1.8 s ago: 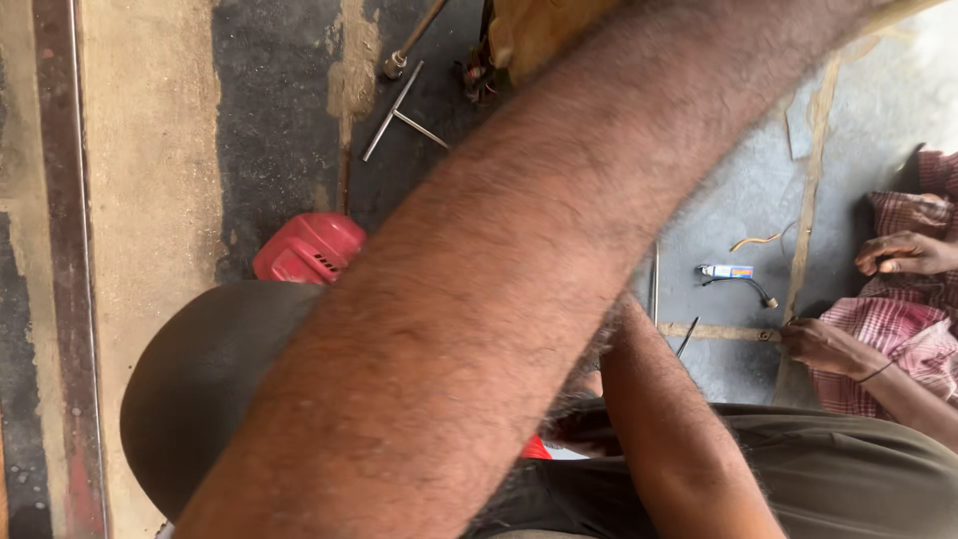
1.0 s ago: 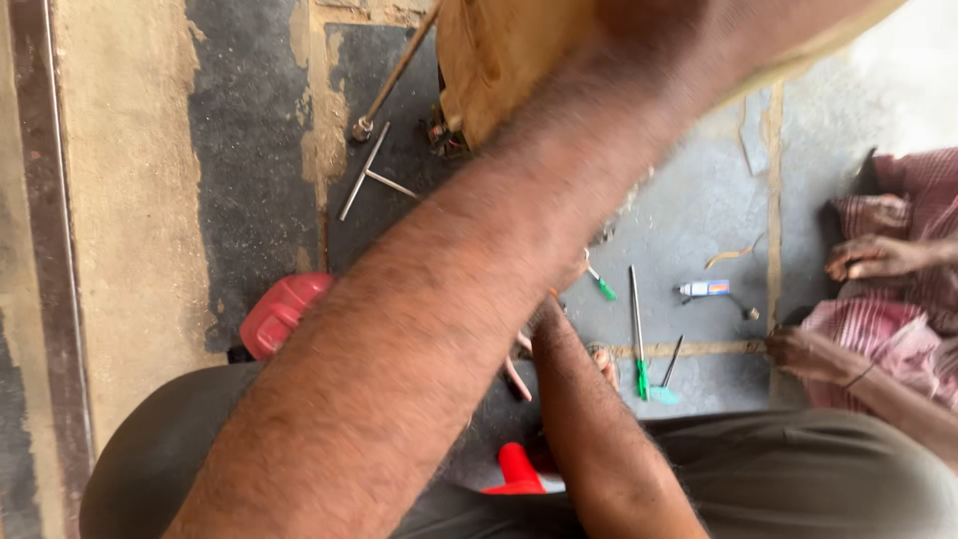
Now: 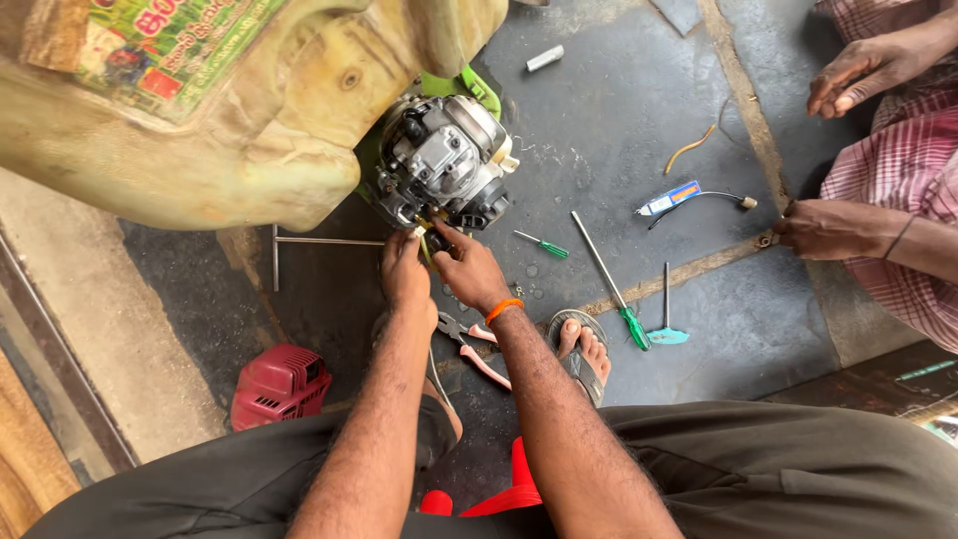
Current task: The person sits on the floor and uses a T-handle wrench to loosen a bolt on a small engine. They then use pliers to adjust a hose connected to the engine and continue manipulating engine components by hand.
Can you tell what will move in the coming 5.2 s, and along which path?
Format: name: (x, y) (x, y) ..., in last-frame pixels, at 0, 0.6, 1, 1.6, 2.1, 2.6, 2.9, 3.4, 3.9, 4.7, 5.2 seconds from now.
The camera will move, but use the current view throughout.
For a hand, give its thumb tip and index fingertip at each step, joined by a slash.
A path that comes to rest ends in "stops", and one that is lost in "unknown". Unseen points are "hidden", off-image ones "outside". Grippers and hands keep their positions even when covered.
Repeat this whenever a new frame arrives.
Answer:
yellow-green fuel hose: (427, 249) (431, 239) (447, 241) (472, 243) (494, 244) (490, 250) stops
left hand: (413, 226)/(416, 212) (406, 205)/(417, 206) (427, 213)/(421, 199) (435, 213)/(431, 198) (430, 224)/(428, 225) (422, 233)/(423, 233) (420, 225)/(428, 220) (421, 228)/(427, 231) (416, 218)/(422, 222) (426, 219)/(427, 219) (420, 214)/(425, 215)
right hand: (440, 255)/(438, 218) (442, 252)/(437, 219) (442, 249)/(439, 224) (448, 253)/(450, 217) (427, 257)/(419, 235) (417, 251)/(422, 247) (423, 255)/(429, 223) (426, 256)/(435, 236) (425, 253)/(444, 213) (422, 255)/(439, 217) (421, 259)/(421, 217)

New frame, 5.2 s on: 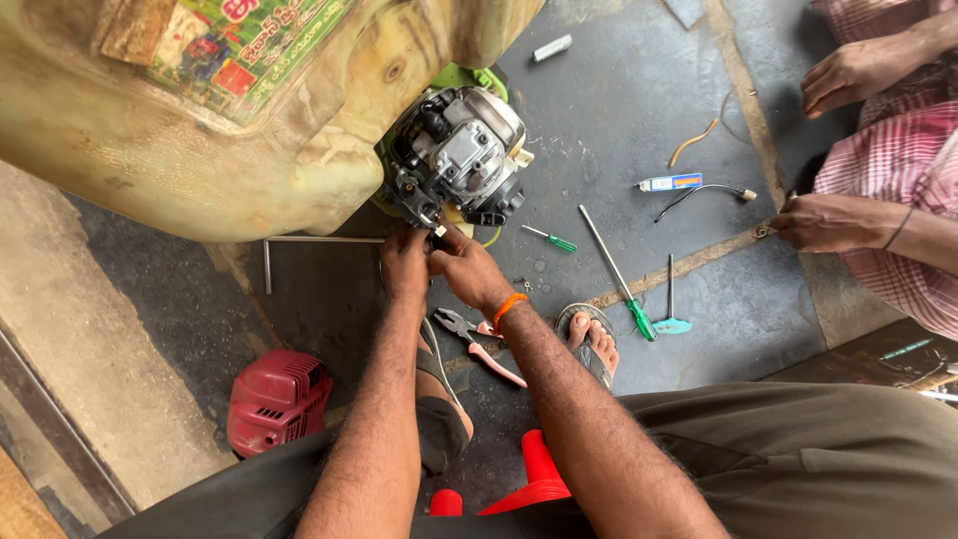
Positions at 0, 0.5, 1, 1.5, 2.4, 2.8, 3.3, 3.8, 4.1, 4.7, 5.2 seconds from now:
yellow-green fuel hose: (491, 240) (490, 237) (493, 234) (443, 245) (449, 211) (472, 252) (469, 274) (437, 277) (427, 237) (427, 272) (428, 204)
left hand: (424, 209)/(428, 210) (423, 209)/(425, 207) (426, 219)/(427, 219) (435, 206)/(438, 213) (469, 258)/(465, 263) (320, 324)/(312, 316) (420, 229)/(422, 241) (436, 229)/(445, 233) (432, 224)/(440, 235) (420, 218)/(428, 232) (419, 203)/(423, 213)
right hand: (427, 255)/(423, 211) (427, 253)/(440, 210) (443, 248)/(452, 245) (443, 253)/(442, 251) (450, 194)/(447, 197) (448, 181)/(445, 183) (438, 213)/(438, 221) (410, 245)/(409, 255) (403, 244)/(410, 261) (447, 328)/(481, 301) (489, 308)/(491, 307)

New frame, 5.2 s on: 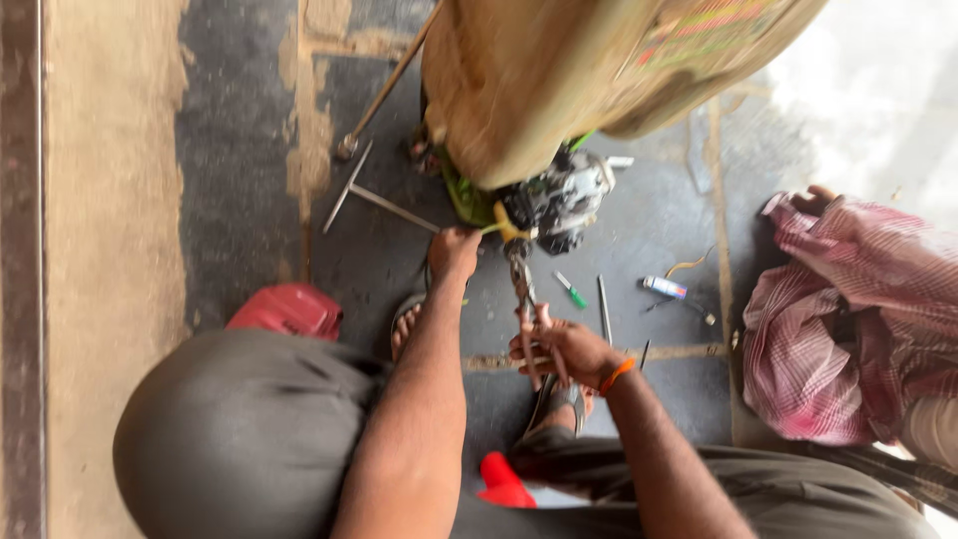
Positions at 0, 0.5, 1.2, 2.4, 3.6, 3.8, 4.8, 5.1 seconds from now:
pink-handled pliers: (530, 314) (517, 307) (502, 266) (505, 346) stops
yellow-green fuel hose: (485, 231) (482, 230) (478, 234) (457, 313) hidden hidden (467, 287) (473, 277)
left hand: (481, 226)/(474, 236) (483, 223)/(475, 233) (479, 236)/(471, 238) (486, 240)/(482, 236) (489, 247)/(490, 241) (484, 244)/(486, 235) (455, 247)/(441, 240) (457, 211)/(443, 227)
right hand: (526, 321)/(516, 325) (501, 327)/(502, 314) (485, 275)/(488, 277) (500, 352)/(488, 343) (506, 249)/(491, 226) (509, 249)/(498, 236) (515, 243)/(516, 240) (529, 233)/(529, 228)

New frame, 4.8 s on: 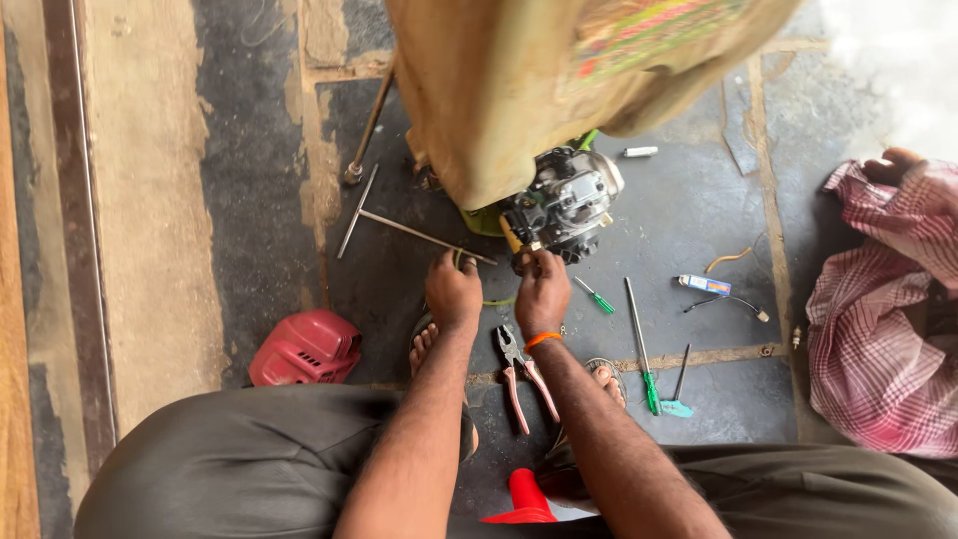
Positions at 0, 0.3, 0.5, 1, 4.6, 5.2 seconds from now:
left hand: (470, 257)/(458, 252) (464, 223)/(455, 240) (452, 281)/(424, 261) (437, 289)/(400, 238) unknown

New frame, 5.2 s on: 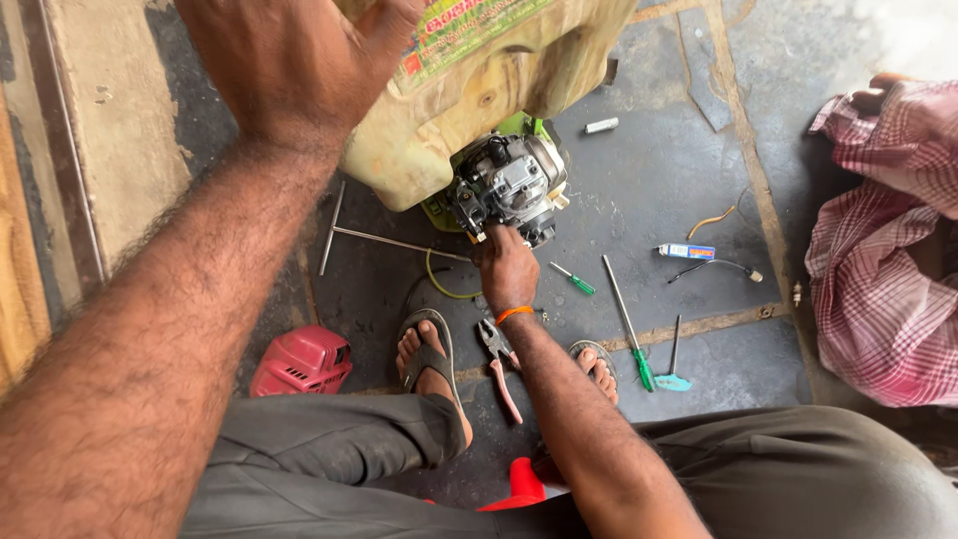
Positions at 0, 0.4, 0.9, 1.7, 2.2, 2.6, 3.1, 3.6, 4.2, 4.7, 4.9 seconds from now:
pink-handled pliers: (500, 358) (500, 358) (495, 350) (677, 370) (664, 347) stops
yellow-green fuel hose: (442, 290) (442, 290) (442, 290) (447, 306) (500, 313) (648, 316) hidden hidden hidden hidden hidden
right hand: (490, 240)/(488, 229) (528, 261)/(543, 263) (482, 364)/(501, 337) (667, 369)/(691, 366) (534, 318)/(549, 293) (691, 330)/(695, 339) unknown

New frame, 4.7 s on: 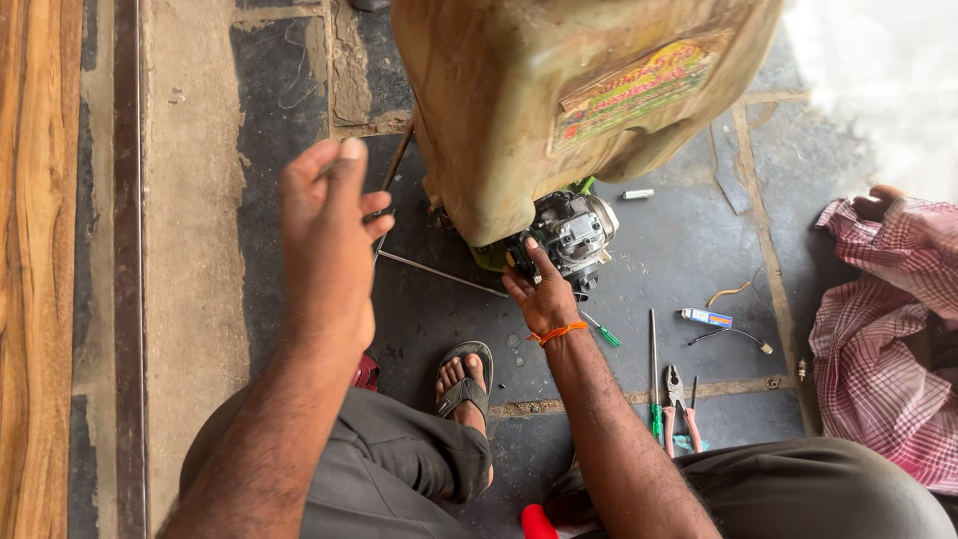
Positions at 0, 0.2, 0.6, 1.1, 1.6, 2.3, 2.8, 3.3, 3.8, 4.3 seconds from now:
left hand: (350, 150)/(346, 147) (388, 147)/(367, 140) (386, 152)/(369, 144) (395, 150)/(377, 141) (384, 147)/(375, 137) (397, 151)/(381, 141) (401, 148)/(378, 136) (405, 150)/(384, 136) (412, 151)/(387, 136) (402, 151)/(351, 131)

